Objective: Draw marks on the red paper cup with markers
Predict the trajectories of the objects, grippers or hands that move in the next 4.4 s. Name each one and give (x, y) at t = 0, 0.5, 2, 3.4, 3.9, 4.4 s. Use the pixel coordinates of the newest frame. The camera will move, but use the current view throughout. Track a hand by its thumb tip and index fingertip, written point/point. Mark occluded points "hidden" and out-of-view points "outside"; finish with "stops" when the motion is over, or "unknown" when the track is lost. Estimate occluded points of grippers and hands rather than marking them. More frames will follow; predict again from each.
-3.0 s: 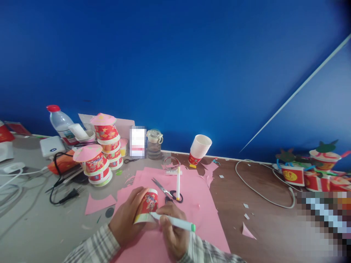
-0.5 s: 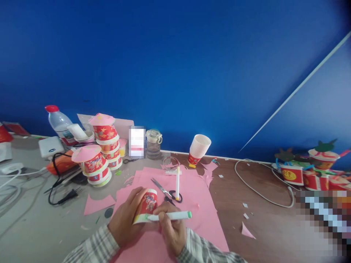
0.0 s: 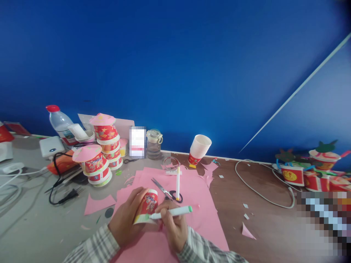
left hand: (149, 215)/(149, 190) (149, 214)/(149, 190) (149, 216)/(149, 190) (151, 214)/(145, 188) (153, 211)/(142, 184) (152, 212)/(137, 182)

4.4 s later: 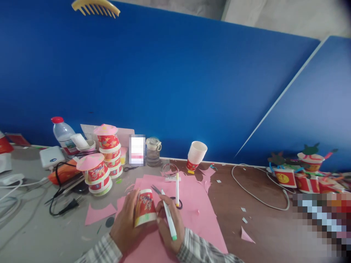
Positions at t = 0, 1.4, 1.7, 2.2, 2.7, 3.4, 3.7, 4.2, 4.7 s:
white marker with green end: hidden hidden (173, 206) (176, 217) (165, 219) (173, 208) (176, 203) stops
left hand: (153, 219)/(139, 189) (150, 221)/(144, 193) (153, 225)/(145, 194) (155, 219)/(142, 190) (156, 229)/(142, 190) (158, 221)/(147, 192) stops

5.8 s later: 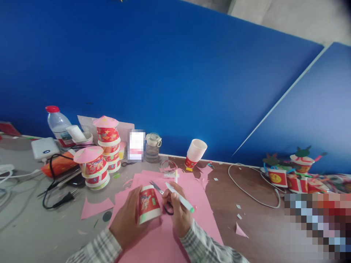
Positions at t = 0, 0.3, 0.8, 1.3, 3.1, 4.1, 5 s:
white marker with green end: (176, 205) (176, 209) (179, 204) (173, 208) (174, 213) (174, 206) (173, 209)

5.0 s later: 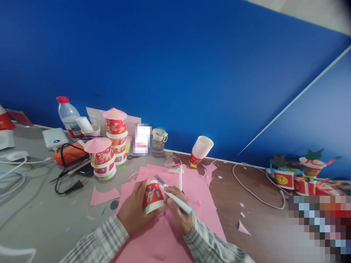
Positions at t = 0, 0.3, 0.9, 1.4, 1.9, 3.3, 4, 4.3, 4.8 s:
white marker with green end: (179, 202) (176, 195) (177, 194) (178, 192) (176, 193) (175, 194) (178, 195) (176, 197) (176, 197)
right hand: (169, 197)/(165, 190) (170, 194)/(164, 191) (171, 192)/(165, 195) (174, 189)/(167, 192) (171, 190)/(165, 193) (169, 191)/(164, 194) (174, 191)/(167, 197) (171, 193)/(165, 198) (170, 193)/(165, 200)

